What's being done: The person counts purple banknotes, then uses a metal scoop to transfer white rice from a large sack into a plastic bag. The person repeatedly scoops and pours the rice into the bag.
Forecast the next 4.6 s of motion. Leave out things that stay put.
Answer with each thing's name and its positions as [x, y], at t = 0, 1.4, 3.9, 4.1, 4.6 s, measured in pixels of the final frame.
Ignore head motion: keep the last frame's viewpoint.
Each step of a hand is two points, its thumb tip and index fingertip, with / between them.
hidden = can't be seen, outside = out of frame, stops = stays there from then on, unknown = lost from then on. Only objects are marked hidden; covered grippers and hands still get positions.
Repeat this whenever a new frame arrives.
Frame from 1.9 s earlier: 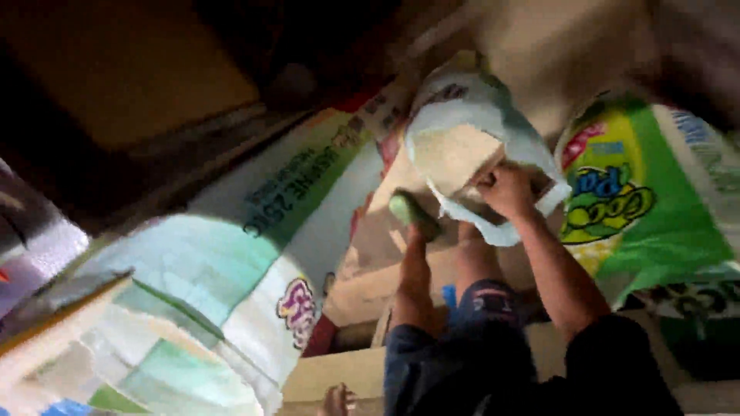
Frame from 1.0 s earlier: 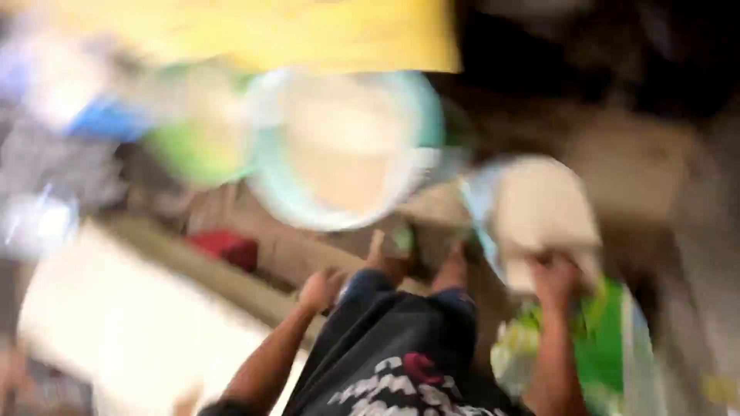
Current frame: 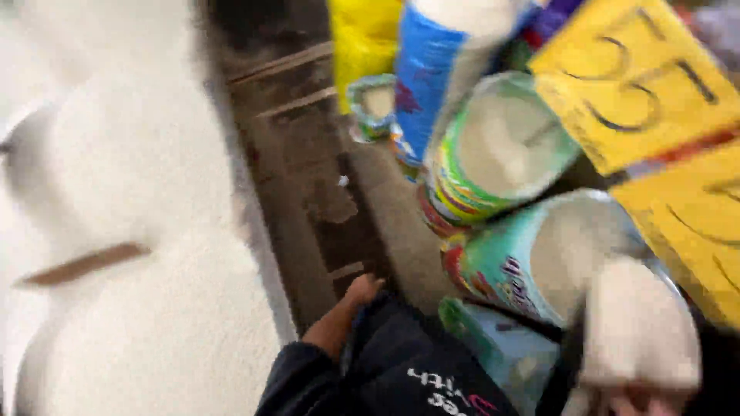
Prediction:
metal rice scoop with wooden handle: [638, 352] hidden [516, 371] [524, 378] [571, 409]
left hand: [385, 277]/[377, 284] [474, 208]/[481, 180] [340, 288]/[336, 277] [362, 295]/[354, 283] [376, 301]/[371, 292]

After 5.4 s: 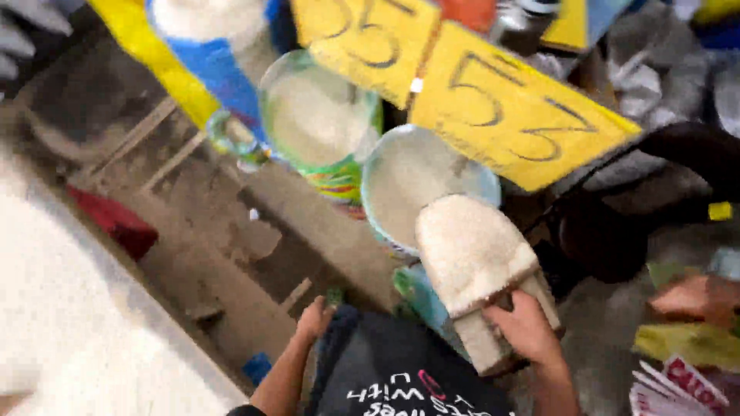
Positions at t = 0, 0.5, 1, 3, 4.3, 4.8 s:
metal rice scoop with wooden handle: [483, 277] [393, 143] [425, 62] hidden [468, 295] [452, 308]
left hand: [334, 305]/[321, 297] [293, 326]/[292, 332] [297, 284]/[298, 288] [293, 10]/[289, 16] unknown
right hand: [486, 308]/[490, 306] [386, 144]/[395, 128] [362, 78]/[366, 73] unknown

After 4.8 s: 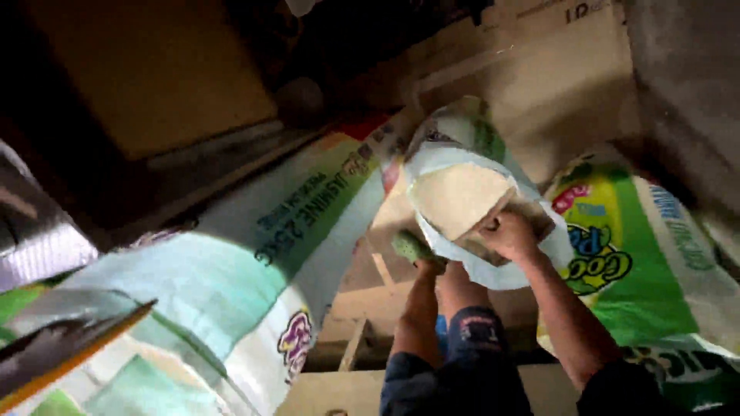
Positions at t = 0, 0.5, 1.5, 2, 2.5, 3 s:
metal rice scoop with wooden handle: [479, 210] [472, 207] [459, 370] outside outside outside
right hand: [483, 230]/[495, 234] [473, 231]/[497, 236] outside outside outside outside

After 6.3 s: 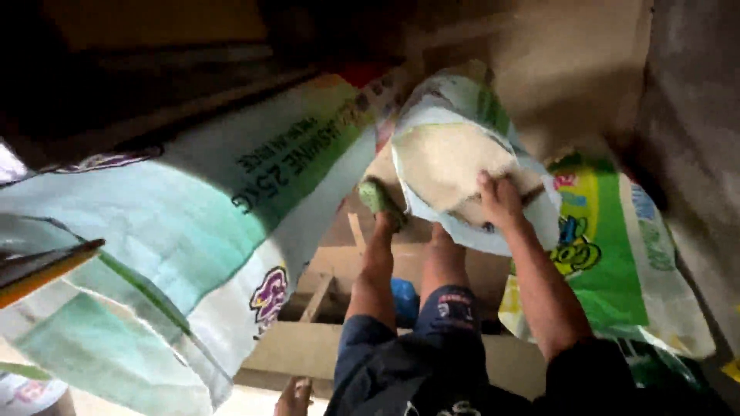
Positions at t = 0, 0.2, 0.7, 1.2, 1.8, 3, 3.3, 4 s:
metal rice scoop with wooden handle: [472, 177] [477, 172] [479, 180] [483, 174] [500, 267] outside outside [545, 292]
left hand: [307, 380]/[308, 382] [315, 368]/[316, 375] [314, 349]/[318, 353] [314, 342]/[317, 344] [295, 332]/[301, 318] outside [87, 309]/[39, 272] [206, 319]/[135, 272]
right hand: [482, 174]/[482, 198] [488, 172]/[482, 174] [494, 178]/[495, 204] [510, 176]/[514, 186] [566, 301]/[547, 303] outside outside [520, 296]/[539, 298]

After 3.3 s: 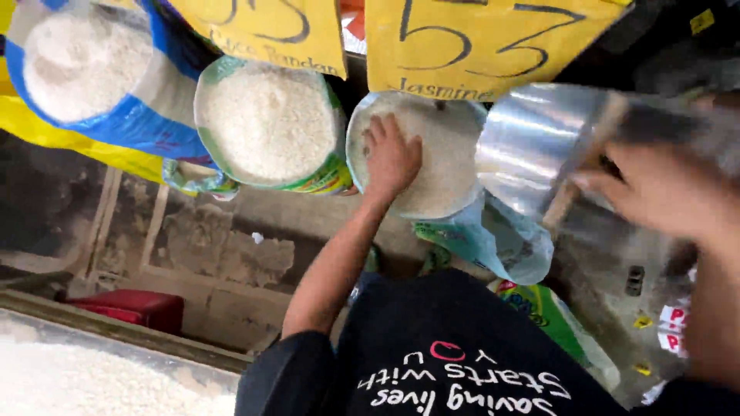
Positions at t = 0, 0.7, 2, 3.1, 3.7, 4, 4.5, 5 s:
metal rice scoop with wooden handle: [584, 162] [574, 258] [487, 231] [583, 196] [568, 160] [572, 159] [559, 170] [555, 172]
left hand: [418, 139]/[391, 115] [442, 183]/[436, 140] [435, 162]/[413, 135] [414, 185]/[410, 171] [356, 212]/[355, 206] [356, 211]/[358, 208] [341, 204]/[348, 197] [336, 197]/[344, 191]
right hand: [580, 178]/[615, 190] [565, 253]/[565, 268] [495, 227]/[487, 248] [579, 214]/[604, 226] [545, 175]/[587, 178] [551, 179]/[600, 191] [532, 181]/[569, 191] [514, 185]/[561, 195]

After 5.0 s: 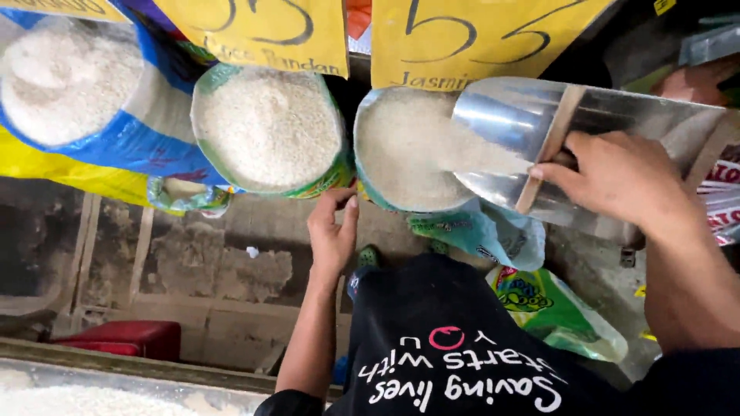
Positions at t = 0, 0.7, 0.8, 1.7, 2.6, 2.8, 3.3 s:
metal rice scoop with wooden handle: [572, 153] [570, 218] [563, 234] [512, 172] [142, 286] [75, 271] outside
left hand: [352, 200]/[357, 193] outside outside [399, 194]/[397, 187] [173, 330]/[169, 312] [110, 312]/[107, 300] outside
right hand: [532, 170]/[579, 175] [581, 234]/[577, 236] [578, 243]/[573, 251] [543, 190]/[531, 190] [156, 292]/[165, 290] [85, 273]/[103, 276] outside

